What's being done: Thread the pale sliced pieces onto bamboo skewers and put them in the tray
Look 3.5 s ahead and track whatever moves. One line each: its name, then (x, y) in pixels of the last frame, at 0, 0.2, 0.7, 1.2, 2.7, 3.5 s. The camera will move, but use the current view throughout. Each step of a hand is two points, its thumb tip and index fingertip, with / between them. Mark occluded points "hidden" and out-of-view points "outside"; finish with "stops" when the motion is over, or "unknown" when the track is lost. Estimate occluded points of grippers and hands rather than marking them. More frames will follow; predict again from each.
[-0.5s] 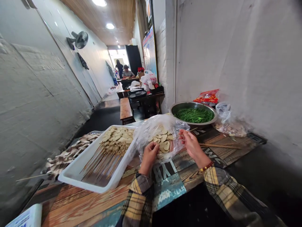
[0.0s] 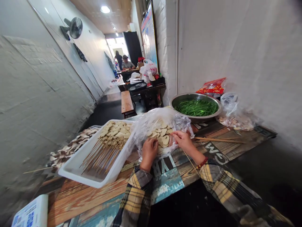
bamboo skewer: (188, 158) (183, 152) (182, 148) hidden (183, 141) (187, 140)
left hand: (157, 142)/(159, 141) (157, 143)/(158, 142) (157, 141)/(159, 140) (156, 140)/(157, 140) (154, 137)/(152, 134) (165, 130)/(157, 124)
right hand: (173, 133)/(170, 134) (168, 131)/(166, 132) (166, 130)/(166, 131) (169, 127)/(169, 129) (170, 119)/(168, 122) (170, 120)/(167, 121)

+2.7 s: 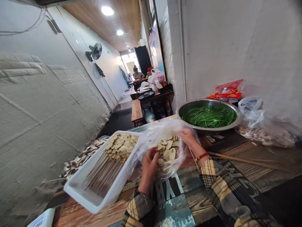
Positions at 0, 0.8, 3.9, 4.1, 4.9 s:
clear plastic bag of pale slices: (166, 146) (162, 146) (170, 150) (169, 151) (172, 149)
left hand: (159, 152)/(157, 147) (171, 142)/(163, 136) unknown
right hand: (176, 130)/(175, 134) (176, 134)/(173, 134) (178, 137)/(177, 135) (180, 135)/(178, 136) (176, 136)/(174, 136)

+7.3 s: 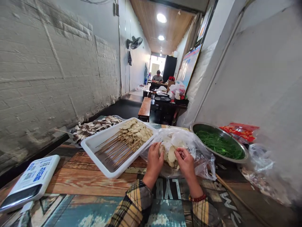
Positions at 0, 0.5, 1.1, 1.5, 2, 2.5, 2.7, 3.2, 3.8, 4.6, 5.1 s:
bamboo skewer: hidden hidden (179, 195) (183, 205) (187, 206) (186, 205) (187, 205) (187, 203) (186, 201) (187, 194) (186, 189)
pale oval slice: (172, 154) (167, 149) (165, 156) (167, 155) (171, 158) (171, 157) (172, 157) (171, 157) (172, 157) (171, 154) (170, 153)
left hand: (163, 150)/(163, 143) (166, 153)/(166, 155) (168, 157)/(167, 152) (170, 158)/(168, 155) (173, 160)/(171, 156) (172, 160)/(171, 154) (173, 161)/(172, 155) (172, 160)/(172, 157) (172, 161)/(172, 158) (171, 159)/(171, 155) (171, 155)/(168, 151)
right hand: (175, 151)/(175, 150) (176, 151)/(176, 147) (174, 172)/(173, 173) (175, 175)/(171, 167) (177, 176)/(173, 166) (176, 176)/(172, 166) (177, 176)/(172, 165) (176, 175)/(172, 166) (177, 173)/(172, 171) (174, 164)/(171, 165) (173, 163)/(168, 160)

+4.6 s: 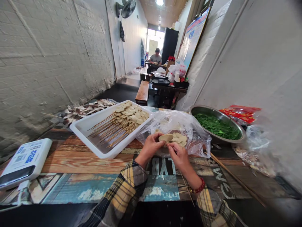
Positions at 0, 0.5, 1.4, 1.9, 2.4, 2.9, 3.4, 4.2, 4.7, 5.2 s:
bamboo skewer: (180, 172) (179, 168) (178, 168) (178, 167) (178, 168) (179, 168) (178, 168) (179, 168) (179, 164) (177, 163)
left hand: (166, 142)/(166, 139) (165, 138)/(163, 135) (162, 135)/(159, 136) (162, 136)/(159, 137) (165, 137)/(162, 138) (164, 137)/(164, 138) (164, 137)/(163, 140) (166, 137)/(165, 139) (161, 132)/(160, 136) (165, 135)/(164, 139)
right hand: (169, 146)/(166, 148) (167, 145)/(163, 143) (167, 147)/(162, 141) (167, 147)/(162, 142) (168, 145)/(165, 146) (167, 145)/(165, 146) (167, 145)/(166, 149) (166, 144)/(165, 147) stops

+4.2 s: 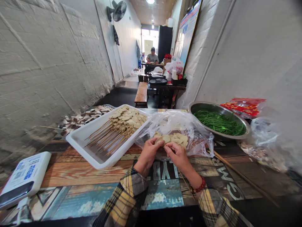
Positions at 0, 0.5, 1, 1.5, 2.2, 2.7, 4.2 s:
bamboo skewer: (180, 172) (180, 167) (178, 166) (189, 164) (188, 166) stops
pale oval slice: (167, 139) (165, 141) (165, 139) (181, 134) (179, 135) stops
pale rounded slice: (159, 137) (160, 135) (159, 135) (179, 130) (178, 131) stops
left hand: (164, 140)/(164, 142) (159, 136)/(158, 140) (163, 139)/(163, 142) (156, 134)/(156, 132) (158, 141)/(159, 137) (156, 139)/(158, 139) (157, 139)/(160, 142)
right hand: (165, 147)/(164, 150) (164, 148)/(161, 151) (166, 147)/(163, 150) (181, 138)/(178, 141) stops

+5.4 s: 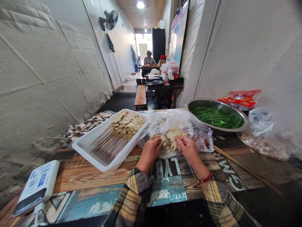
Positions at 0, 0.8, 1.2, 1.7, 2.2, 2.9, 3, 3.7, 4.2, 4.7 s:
bamboo skewer: (188, 164) (188, 163) (184, 166) (183, 169) stops
pale oval slice: (174, 135) (174, 134) (166, 142) (162, 147) (161, 148) (161, 148) (162, 148) (163, 146) (162, 147) (161, 148)
pale rounded slice: (172, 132) (172, 131) (162, 140) (159, 146) (158, 147) (158, 146) (159, 146) (161, 144) (160, 145) (158, 146)
pale thin slice: (163, 141) (161, 141) (155, 134) (153, 134) (153, 135) (153, 134) (154, 134) stops
left hand: (162, 143)/(164, 141) (154, 136)/(156, 136) (155, 135)/(155, 134) (154, 136)/(153, 134) (153, 136)/(152, 135) (153, 136)/(153, 135) (154, 136)/(153, 135) (157, 137)/(157, 137) (155, 136)/(153, 136) (153, 136)/(151, 138)
right hand: (177, 139)/(175, 141) (176, 139)/(174, 142) (171, 146)/(170, 149) (167, 151)/(166, 154) stops

